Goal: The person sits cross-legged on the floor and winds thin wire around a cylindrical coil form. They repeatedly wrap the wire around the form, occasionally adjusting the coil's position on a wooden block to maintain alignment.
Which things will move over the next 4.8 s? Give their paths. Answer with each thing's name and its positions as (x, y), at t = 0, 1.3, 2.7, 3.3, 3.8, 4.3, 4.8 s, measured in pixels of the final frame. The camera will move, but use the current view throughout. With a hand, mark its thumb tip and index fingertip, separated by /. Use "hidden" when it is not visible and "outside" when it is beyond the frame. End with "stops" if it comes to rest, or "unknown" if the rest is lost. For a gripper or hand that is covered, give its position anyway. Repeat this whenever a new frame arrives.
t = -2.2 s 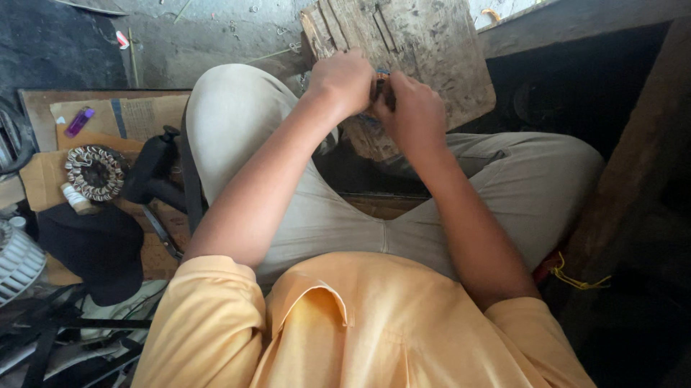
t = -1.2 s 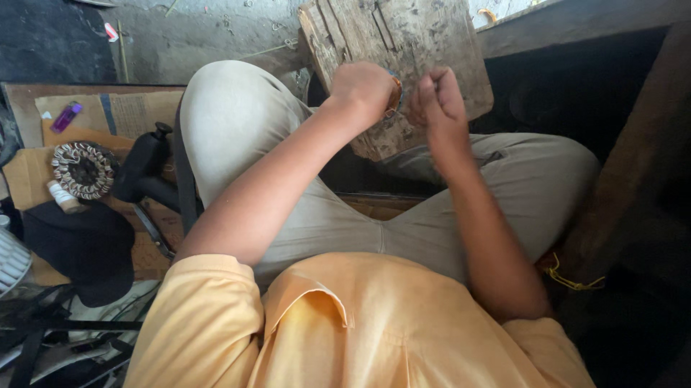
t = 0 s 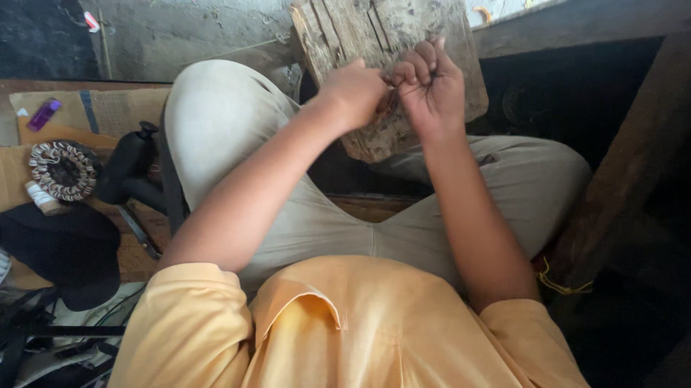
copper-wound ring coil (motor stator): (381, 96) (388, 85) (386, 70) (384, 75) (387, 74) (387, 85) (390, 85)
left hand: (373, 105)/(376, 97) (394, 74)/(385, 70) (387, 78)/(381, 69) (389, 77)/(381, 73) (391, 84)/(385, 71) stops
right hand: (444, 35)/(438, 47) (435, 53)/(430, 43) (408, 64)/(414, 57) (400, 77)/(405, 68) (402, 80)/(403, 64) (406, 73)/(407, 63) (406, 73)/(410, 64)

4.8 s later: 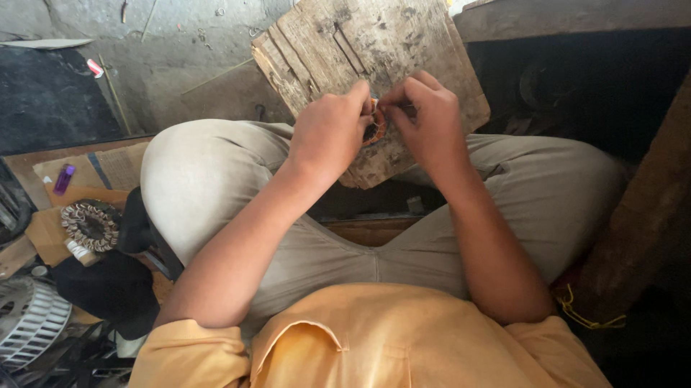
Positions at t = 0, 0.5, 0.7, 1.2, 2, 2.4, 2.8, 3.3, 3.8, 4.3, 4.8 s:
left hand: (370, 119)/(360, 108) (368, 118)/(361, 106) (368, 117)/(361, 105) (368, 118)/(363, 106) (377, 119)/(370, 108) (376, 118)/(377, 113) (375, 124)/(367, 102) (371, 119)/(364, 101) (372, 118)/(368, 101) (376, 120)/(378, 115) (386, 120)/(378, 117)
right hand: (386, 107)/(388, 99) (384, 122)/(385, 114) (374, 129)/(382, 116) (385, 114)/(388, 115) (405, 89)/(401, 96) (395, 107)/(394, 113) (403, 98)/(404, 104) (402, 101)/(404, 111) (418, 90)/(420, 97) (413, 124)/(418, 120) (408, 124)/(416, 119)

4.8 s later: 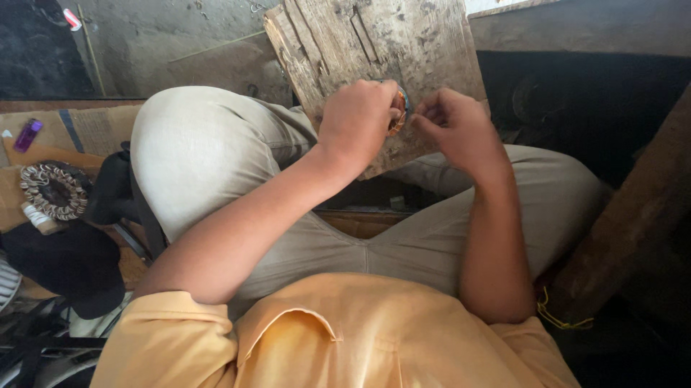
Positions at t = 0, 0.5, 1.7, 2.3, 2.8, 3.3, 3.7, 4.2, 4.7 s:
copper-wound ring coil (motor stator): (393, 109) (392, 109) (395, 110) (387, 118) (393, 128) (391, 127) (392, 126) (388, 121) (371, 112)
left hand: (397, 111)/(390, 107) (388, 101)/(384, 90) (382, 101)/(385, 81) (382, 103)/(391, 96) (383, 117)/(391, 103) (385, 132)/(395, 106) (387, 136)/(394, 113) (394, 107)/(389, 101) (371, 105)/(367, 100)
right hand: (414, 119)/(421, 115) (417, 120)/(423, 117) (409, 120)/(418, 108) (407, 128)/(417, 113) (411, 147)/(423, 129) (419, 145)/(422, 131) (408, 149)/(419, 130) (407, 145)/(416, 132) (390, 131)/(391, 121)

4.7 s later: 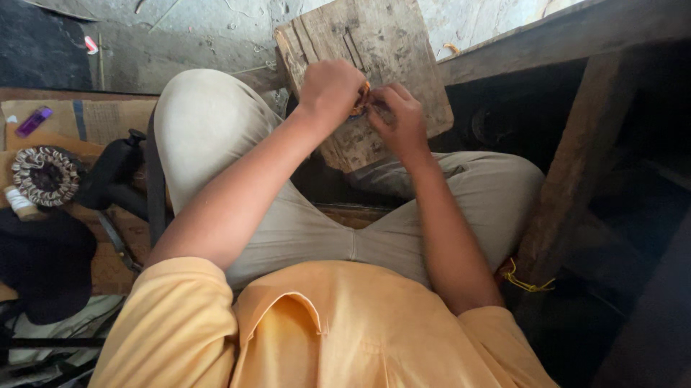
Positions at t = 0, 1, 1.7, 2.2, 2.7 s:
left hand: (355, 97)/(352, 93) (348, 85)/(357, 78) (357, 95)/(359, 96) (359, 95)/(364, 91) (363, 102)/(363, 97)
right hand: (371, 110)/(373, 98) (370, 106)/(381, 97) (373, 103)/(379, 95) (379, 104)/(383, 95) (393, 103)/(396, 94)

